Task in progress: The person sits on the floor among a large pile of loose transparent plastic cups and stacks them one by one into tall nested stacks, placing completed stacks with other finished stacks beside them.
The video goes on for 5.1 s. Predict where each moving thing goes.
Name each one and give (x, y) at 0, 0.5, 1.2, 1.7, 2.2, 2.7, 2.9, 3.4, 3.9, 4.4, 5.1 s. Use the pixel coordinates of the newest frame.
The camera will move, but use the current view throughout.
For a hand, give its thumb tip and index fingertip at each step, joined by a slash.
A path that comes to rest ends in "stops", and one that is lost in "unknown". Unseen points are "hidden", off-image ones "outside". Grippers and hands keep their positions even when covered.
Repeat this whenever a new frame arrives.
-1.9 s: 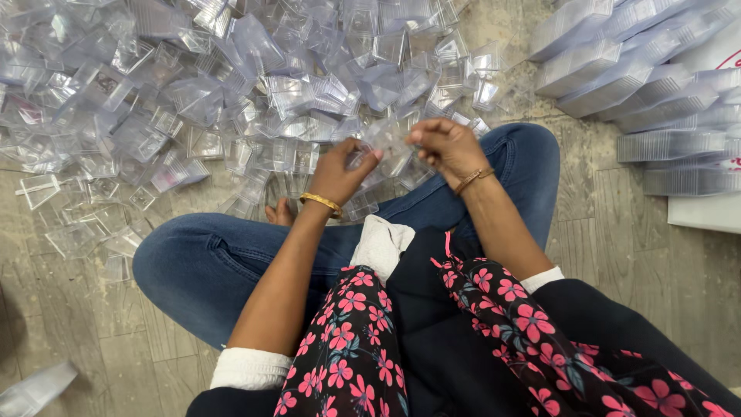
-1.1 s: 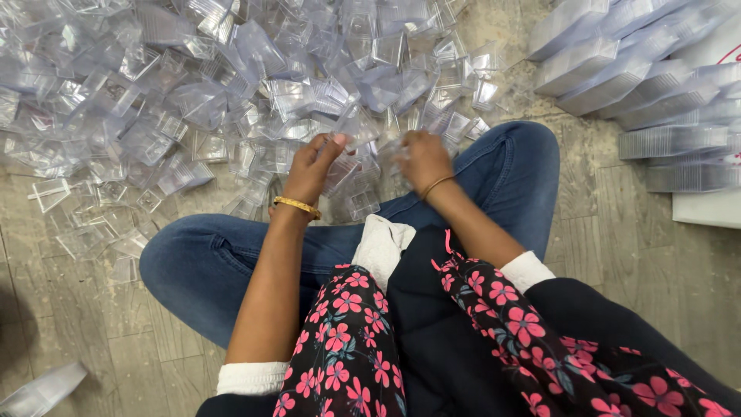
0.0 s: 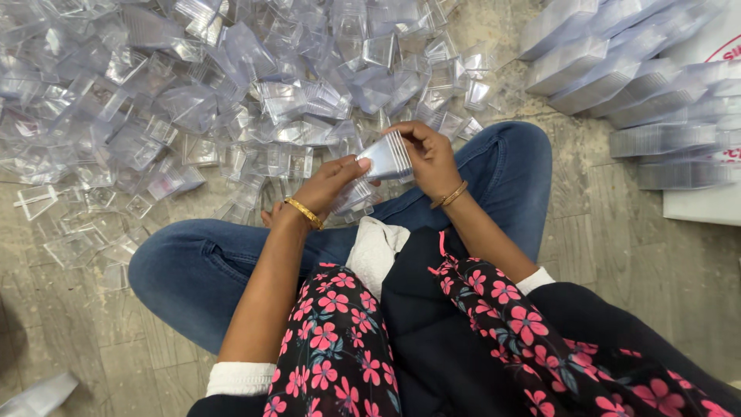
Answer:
tall stack of clear cups: (353, 188) (352, 168) (344, 178) (362, 190) (351, 191) (353, 197) (353, 197) (359, 193) (367, 194) (359, 180) (341, 173)
short stack of clear cups: (372, 89) (372, 89) (425, 125) hidden hidden hidden hidden hidden hidden hidden hidden
clear plastic cup: hidden hidden hidden hidden (476, 68) (476, 68) (476, 68) (476, 68) (384, 158) hidden hidden
left hand: (365, 163)/(375, 176) (347, 148)/(356, 136) (331, 145)/(340, 151) (357, 157)/(372, 139) (338, 151)/(354, 155) (344, 157)/(358, 162) (344, 157)/(358, 162) (353, 163)/(361, 164) (367, 173)/(368, 157) (347, 145)/(352, 133) (331, 135)/(336, 124)
right hand: (401, 140)/(390, 131) (395, 101)/(380, 86) (447, 108)/(443, 102) (452, 88)/(448, 74) (518, 57)/(520, 52) (514, 51)/(508, 38) (503, 61)/(501, 48) (476, 66)/(482, 52) (399, 156)/(392, 147) (421, 158)/(424, 143) (431, 148)/(436, 105)

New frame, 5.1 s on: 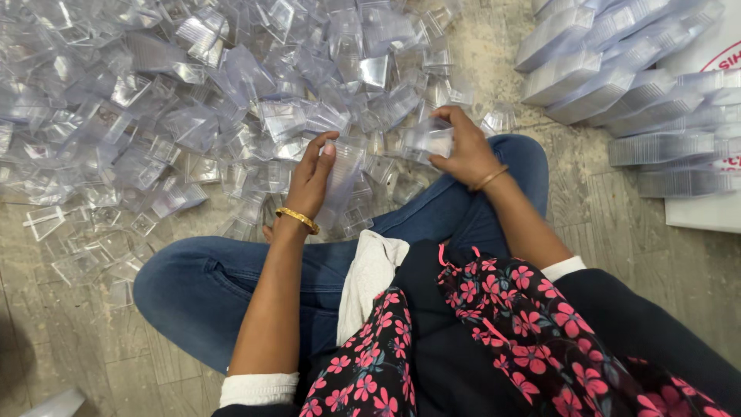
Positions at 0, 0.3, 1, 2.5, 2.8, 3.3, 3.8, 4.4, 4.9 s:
tall stack of clear cups: (342, 185) (355, 210) (362, 189) (296, 194) (333, 198) (364, 200) (366, 203) (363, 206) (363, 212)
short stack of clear cups: (426, 141) (406, 169) hidden hidden hidden hidden hidden hidden hidden
short stack of clear cups: hidden hidden hidden (378, 201) (385, 165) hidden hidden hidden hidden
left hand: (331, 149)/(336, 137) (358, 176)/(377, 165) (360, 164)/(364, 142) (287, 151)/(299, 151) (330, 160)/(327, 158) (360, 167)/(370, 152) (366, 174)/(374, 162) (364, 174)/(375, 164) (361, 179)/(374, 169)
right hand: (430, 158)/(435, 116) (420, 193)/(409, 140) (503, 82)/(503, 83) (393, 222)/(383, 183) (391, 185)/(396, 142) (408, 167)/(397, 161) (408, 181)/(401, 179) (408, 183)/(398, 178) (400, 185)/(395, 185)

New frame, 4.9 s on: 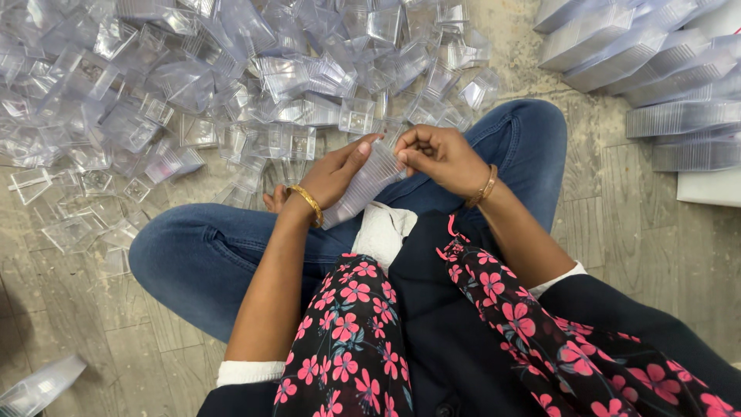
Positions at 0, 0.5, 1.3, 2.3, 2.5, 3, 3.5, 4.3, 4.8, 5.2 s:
tall stack of clear cups: (366, 182) (350, 159) (357, 168) (517, 45) (505, 50) (510, 53) (536, 20) (544, 17) stops
tall stack of clear cups: hidden hidden hidden hidden hidden hidden hidden hidden (396, 130) (364, 149)
left hand: (365, 147)/(377, 137) (323, 110)/(359, 107) (343, 118)/(370, 118) (328, 119)/(339, 118) (314, 122)/(325, 122) (325, 125)/(332, 123) (324, 125)/(331, 122) (334, 131)/(343, 124) (358, 136)/(363, 125) (359, 133)/(363, 129)
right hand: (405, 155)/(400, 155) (462, 104)/(448, 102) (442, 81)/(431, 75) (499, 55)/(523, 38) (487, 62)/(497, 53) (494, 57)/(503, 51) (515, 33)/(522, 48) (474, 74)/(472, 67) (422, 132)/(413, 119) (452, 124)/(444, 121)

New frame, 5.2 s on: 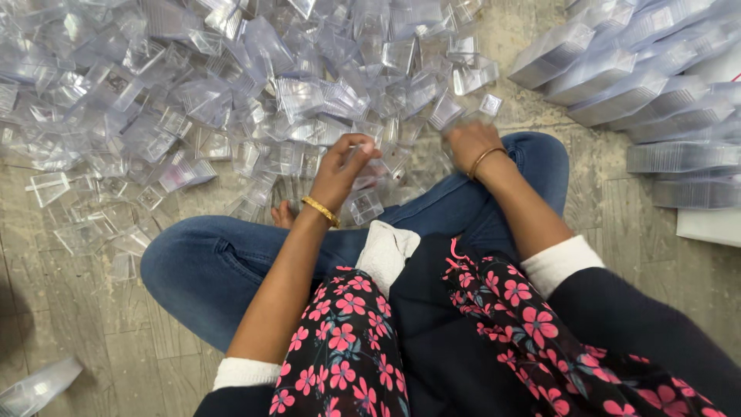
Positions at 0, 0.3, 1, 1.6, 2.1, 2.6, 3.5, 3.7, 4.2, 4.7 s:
tall stack of clear cups: (370, 168) (366, 179) (338, 161) (343, 165) (374, 202) (373, 199) (346, 183) (351, 181) (354, 185) (336, 188)
clear plastic cup: (463, 127) (421, 136) hidden hidden hidden hidden hidden hidden hidden hidden
clear plastic cup: hidden hidden hidden hidden hidden hidden (440, 134) (436, 135) (370, 142) hidden
left hand: (367, 152)/(371, 148) (373, 158)/(369, 141) (348, 139)/(337, 135) (345, 138)/(337, 138) (386, 181)/(386, 168) (380, 174)/(376, 151) (342, 153)/(340, 157) (351, 151)/(342, 152) (354, 157)/(354, 149) (332, 148)/(331, 151)
right hand: (458, 147)/(450, 143) (433, 154)/(422, 149) (449, 146)/(450, 148) (376, 190)/(368, 174) (391, 185)/(390, 180) (391, 174)/(387, 174) (434, 152)/(437, 148) (431, 154)/(435, 148) (389, 146)/(381, 138) (412, 154)/(405, 163)

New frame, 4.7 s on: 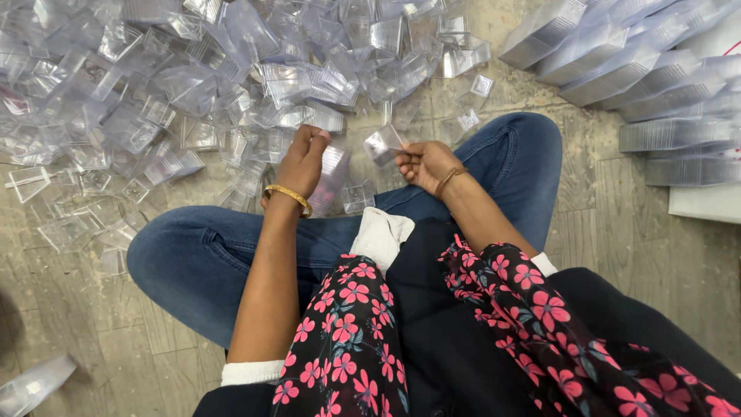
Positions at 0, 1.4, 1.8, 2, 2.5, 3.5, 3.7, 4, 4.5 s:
tall stack of clear cups: (329, 177) (350, 181) (347, 178) (349, 177) (363, 186) (350, 152) (350, 153) (346, 157) (349, 161)
short stack of clear cups: (403, 76) (402, 100) (425, 105) (421, 112) (389, 137) hidden hidden hidden hidden
left hand: (322, 137)/(323, 140) (346, 141)/(349, 138) (342, 136)/(346, 133) (344, 136)/(347, 133) (364, 149)/(370, 127) (319, 120)/(318, 99) (324, 123)/(316, 101) (322, 129)/(314, 98) (321, 133)/(317, 112)
right hand: (404, 141)/(398, 150) (405, 106)/(410, 95) (442, 83)/(439, 79) (442, 89)/(441, 89) (390, 139)/(387, 146) (351, 187)/(379, 112) (349, 183)/(367, 110) (354, 191)/(362, 123) (357, 195)/(359, 129)

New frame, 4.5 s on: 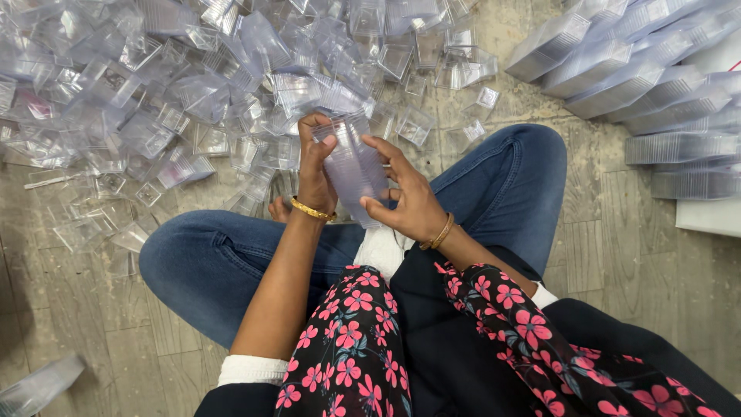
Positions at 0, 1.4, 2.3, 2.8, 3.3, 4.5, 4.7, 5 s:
tall stack of clear cups: (355, 169) (392, 189) (283, 150) (342, 159) (366, 181) (554, 57) stops
clear plastic cup: hidden hidden hidden hidden hidden (468, 76) (468, 76) (448, 72)
left hand: (329, 142)/(326, 120) (378, 164)/(400, 144) (243, 126)/(273, 99) (301, 122)/(334, 106) (353, 143)/(370, 132) (355, 151)/(366, 147) stops
right hand: (363, 203)/(366, 138) (437, 173)/(423, 156) (380, 212)/(380, 163) (379, 163)/(371, 157) (409, 142)/(398, 137) (535, 50)/(542, 54) (487, 63)/(503, 39) (440, 58)/(454, 36)

